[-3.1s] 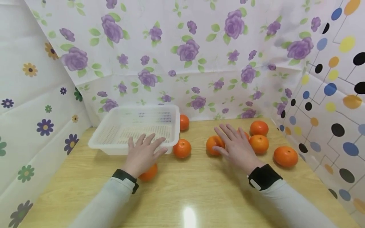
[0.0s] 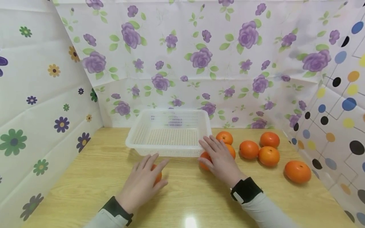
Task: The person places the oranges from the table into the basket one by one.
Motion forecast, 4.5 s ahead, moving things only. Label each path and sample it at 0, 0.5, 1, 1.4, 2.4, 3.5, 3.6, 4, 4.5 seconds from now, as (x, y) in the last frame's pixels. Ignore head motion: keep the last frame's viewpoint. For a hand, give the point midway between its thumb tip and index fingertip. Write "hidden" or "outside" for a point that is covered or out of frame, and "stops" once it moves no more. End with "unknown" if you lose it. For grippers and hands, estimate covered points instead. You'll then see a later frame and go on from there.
orange: (153, 175) (154, 174) (154, 174) (162, 161) (166, 132) (168, 138) (168, 139) (169, 141) (172, 142)
left hand: (167, 168) (165, 171) (162, 172) (167, 160) (168, 132) (170, 138) (171, 138) (171, 139) (175, 131)

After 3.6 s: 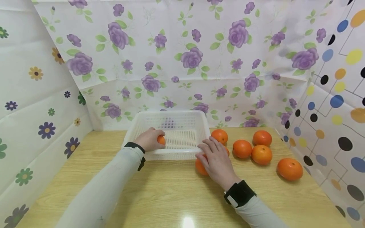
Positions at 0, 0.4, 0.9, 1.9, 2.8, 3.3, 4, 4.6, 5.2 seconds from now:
white plastic basket: (168, 134) (168, 134) (168, 134) (168, 134) (175, 133) stops
left hand: (163, 140) (164, 141) (167, 132) (173, 146) (163, 149) (158, 150) stops
right hand: (196, 150) (195, 150) (195, 150) (196, 150) (203, 150) (205, 148) (206, 159) (201, 164) (200, 164)

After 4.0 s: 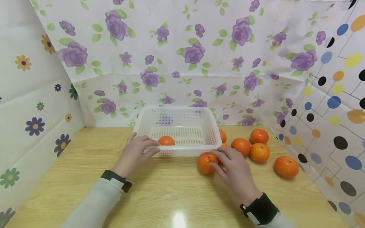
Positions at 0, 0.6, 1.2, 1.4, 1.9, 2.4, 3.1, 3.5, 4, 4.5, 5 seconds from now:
orange: (208, 163) (207, 163) (207, 162) (207, 162) (207, 163) (206, 163) (208, 168) (206, 167) (201, 149) (191, 132) (184, 124)
left hand: (158, 148) (158, 148) (157, 148) (158, 148) (157, 148) (157, 148) (149, 147) stops
right hand: (208, 157) (202, 163) (201, 163) (200, 162) (200, 162) (200, 164) (202, 168) (201, 169) (197, 151) (187, 134) (179, 126)

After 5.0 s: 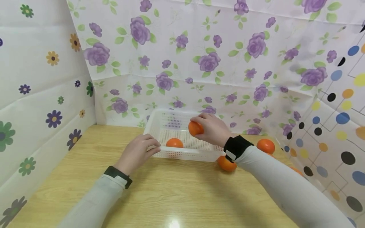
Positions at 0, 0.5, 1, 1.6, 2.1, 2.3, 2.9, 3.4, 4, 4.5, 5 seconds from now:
orange: (196, 128) (191, 129) (187, 136) (176, 141) (177, 144) stops
right hand: (191, 129) (186, 130) (181, 137) (171, 140) (171, 141) (171, 141) (174, 137) (185, 130) (198, 133) (211, 137) (222, 139)

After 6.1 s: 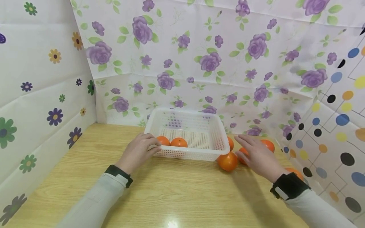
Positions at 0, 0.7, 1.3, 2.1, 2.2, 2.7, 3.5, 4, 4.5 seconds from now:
right hand: (232, 144) (227, 140) (221, 141) stops

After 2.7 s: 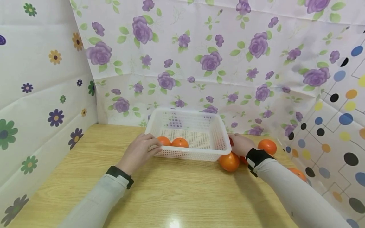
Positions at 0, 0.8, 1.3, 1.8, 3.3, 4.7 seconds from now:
orange: (230, 142) (230, 141) (230, 141) (231, 140) (244, 138) (229, 141)
right hand: (221, 141) (219, 141) (220, 141) (221, 142) (239, 138) (223, 142)

